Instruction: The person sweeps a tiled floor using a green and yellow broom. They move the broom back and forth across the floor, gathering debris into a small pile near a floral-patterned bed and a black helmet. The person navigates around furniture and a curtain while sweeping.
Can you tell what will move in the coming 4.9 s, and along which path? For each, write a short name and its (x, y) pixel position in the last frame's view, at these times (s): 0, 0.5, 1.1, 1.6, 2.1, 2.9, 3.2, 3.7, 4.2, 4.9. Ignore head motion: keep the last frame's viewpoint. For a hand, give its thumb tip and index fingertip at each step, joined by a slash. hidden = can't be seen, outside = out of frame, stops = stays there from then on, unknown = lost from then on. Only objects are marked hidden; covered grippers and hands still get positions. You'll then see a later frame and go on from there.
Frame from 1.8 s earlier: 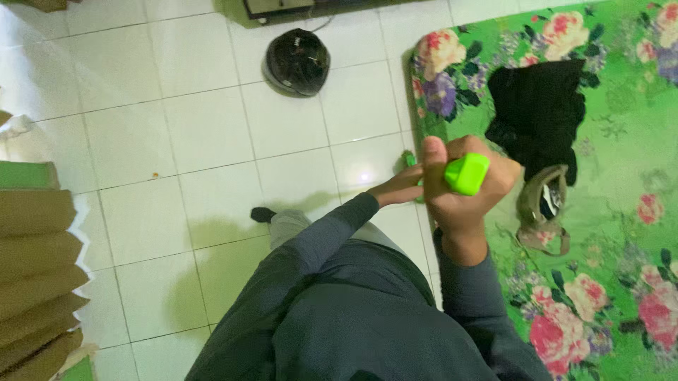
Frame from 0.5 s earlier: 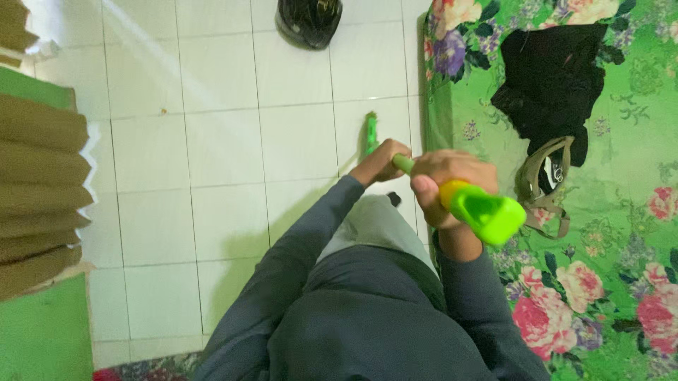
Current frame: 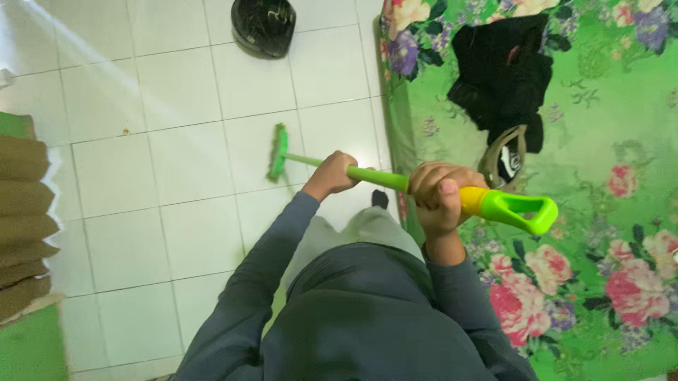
green and yellow broom: (379, 178) (511, 168) (508, 152) (471, 140) (430, 145) (488, 116) (473, 113) (464, 104) (428, 101) (418, 85)
left hand: (374, 171)/(347, 177) (466, 173)/(457, 170) (471, 160)/(461, 160) (446, 141)/(420, 154) (409, 140)/(391, 153) (452, 123)/(446, 128) (459, 130)/(453, 129) (435, 123)/(427, 124) (406, 112)/(391, 119) (389, 103)/(378, 106)
right hand: (446, 183)/(443, 196) (677, 179)/(648, 192) (629, 133)/(616, 141) (577, 123)/(562, 137) (505, 133)/(499, 143) (634, 69)/(612, 94) (529, 71)/(534, 81) (555, 65)/(546, 75) (513, 66)/(501, 83) (502, 33)/(499, 44)

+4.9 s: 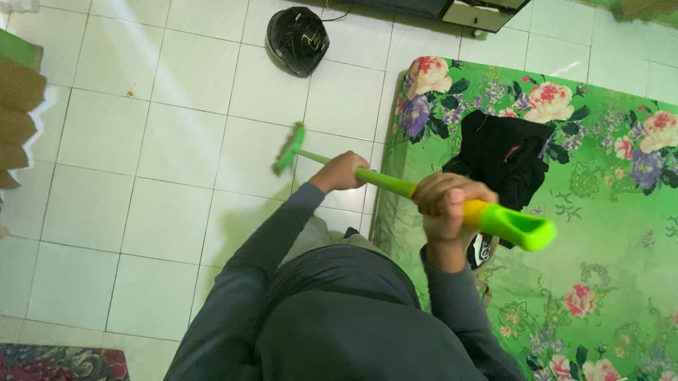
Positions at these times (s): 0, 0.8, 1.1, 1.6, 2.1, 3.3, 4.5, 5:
green and yellow broom: (388, 183) (409, 190) (400, 184) (377, 169) (341, 150) (365, 169) (310, 129) (334, 150)
left hand: (367, 178)/(356, 177) (403, 199)/(391, 201) (388, 189)/(378, 190) (365, 173)/(354, 175) (330, 154)/(319, 154) (381, 193)/(375, 191) (311, 142)/(301, 143) (343, 161)/(332, 162)
right hand: (455, 191)/(453, 196) (459, 181)/(462, 182) (451, 178)/(453, 176) (428, 165)/(430, 169) (388, 136)/(389, 143) (351, 139)/(371, 150) (326, 145)/(333, 129) (340, 140)/(356, 156)

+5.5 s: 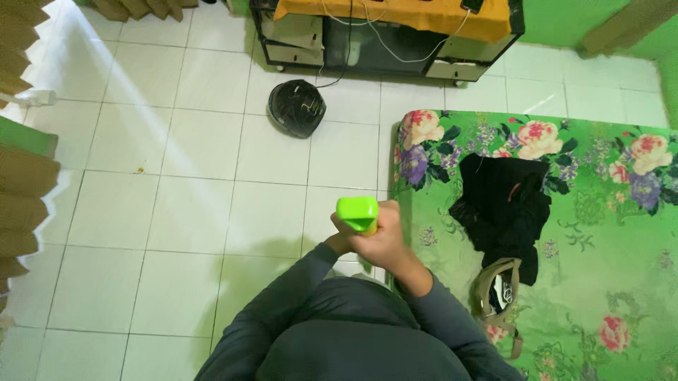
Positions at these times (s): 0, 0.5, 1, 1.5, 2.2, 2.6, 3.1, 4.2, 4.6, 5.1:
green and yellow broom: (358, 215) (387, 230) (351, 221) (373, 225) (378, 229) (358, 220) (331, 225) (323, 233) (312, 202) (309, 184)
left hand: (389, 237)/(389, 229) (382, 234)/(384, 222) (347, 223)/(337, 223) (371, 228)/(362, 228) (383, 236)/(372, 235) (355, 223)/(342, 223) (327, 223)/(317, 222) (330, 232)/(319, 237) (318, 203)/(302, 210) (313, 191)/(309, 199)
right hand: (338, 222)/(339, 218) (353, 221)/(366, 228) (375, 222)/(382, 234) (396, 226)/(405, 241) (401, 228)/(407, 236) (387, 217)/(393, 227) (354, 233)/(358, 242) (332, 233)/(339, 239) (323, 199)/(334, 210) (317, 146)/(332, 149)

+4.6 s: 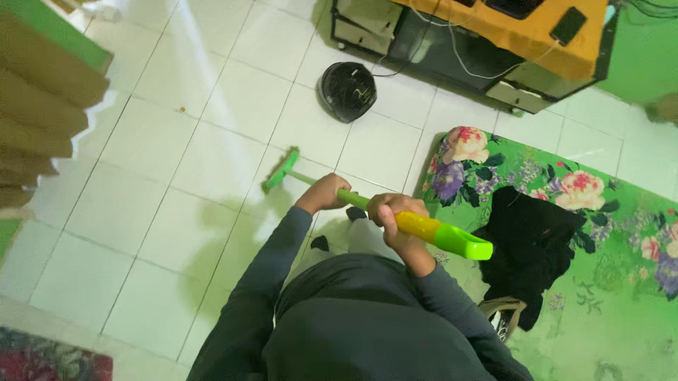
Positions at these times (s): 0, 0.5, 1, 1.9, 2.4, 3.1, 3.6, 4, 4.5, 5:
green and yellow broom: (356, 200) (362, 183) (362, 198) (355, 206) (346, 211) (353, 145) (361, 202) (342, 194) (318, 177) (284, 185)
left hand: (355, 199)/(337, 202) (356, 188)/(349, 194) (360, 213)/(355, 209) (332, 206)/(326, 206) (324, 173)/(319, 180) (346, 175)/(343, 172) (336, 187)/(334, 189) (326, 184)/(325, 190) (307, 165)/(308, 168) (279, 168)/(278, 171)
right hand: (381, 205)/(386, 218) (396, 155)/(406, 160) (374, 160)/(392, 168) (338, 205)/(360, 202) (341, 221)/(362, 200) (353, 147)/(374, 141) (378, 204)/(391, 181) (388, 241)/(389, 223) (359, 218)/(358, 202) (329, 233)/(320, 213)

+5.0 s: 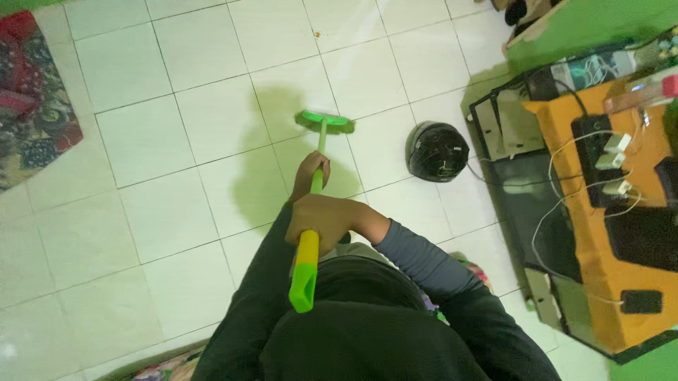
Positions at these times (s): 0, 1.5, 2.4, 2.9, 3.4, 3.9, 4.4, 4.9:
green and yellow broom: (317, 184) (292, 128) (309, 79) (338, 28) (342, 16) outside outside outside
left hand: (329, 162)/(326, 164) (313, 119)/(305, 124) (327, 78)/(322, 80) (322, 72)/(324, 53) (332, 59)/(338, 46) outside outside outside
right hand: (304, 263)/(315, 241) (274, 194)/(292, 182) (297, 122)/(307, 111) outside outside outside outside outside

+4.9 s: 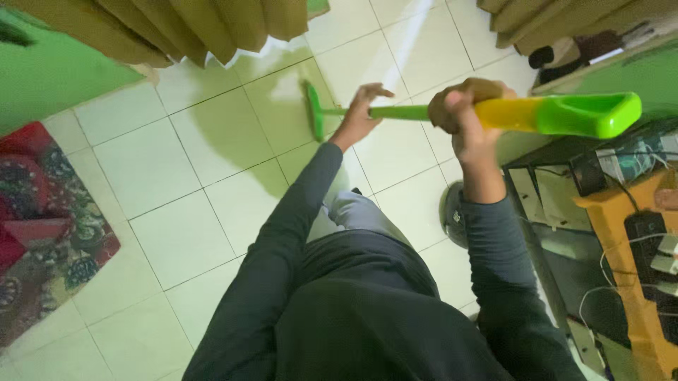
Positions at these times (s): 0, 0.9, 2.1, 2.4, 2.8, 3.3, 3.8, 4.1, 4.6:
green and yellow broom: (403, 112) (450, 111) (444, 112) (371, 116) (340, 134) (380, 109) (278, 156) (173, 204) (117, 229)
left hand: (381, 120)/(388, 97) (411, 122)/(418, 125) (421, 112)/(405, 119) (346, 115)/(330, 130) (325, 149)/(319, 145) (368, 129)/(362, 126) (282, 159)/(281, 157) (191, 198)/(189, 195) (153, 216)/(153, 210)
right hand: (449, 97)/(465, 120) (528, 67)/(519, 89) (531, 78)/(531, 94) (453, 100)/(442, 104) (381, 104)/(396, 124) (417, 63)/(438, 82) (279, 175)/(303, 165) (111, 249)/(165, 226) (9, 268)/(59, 257)

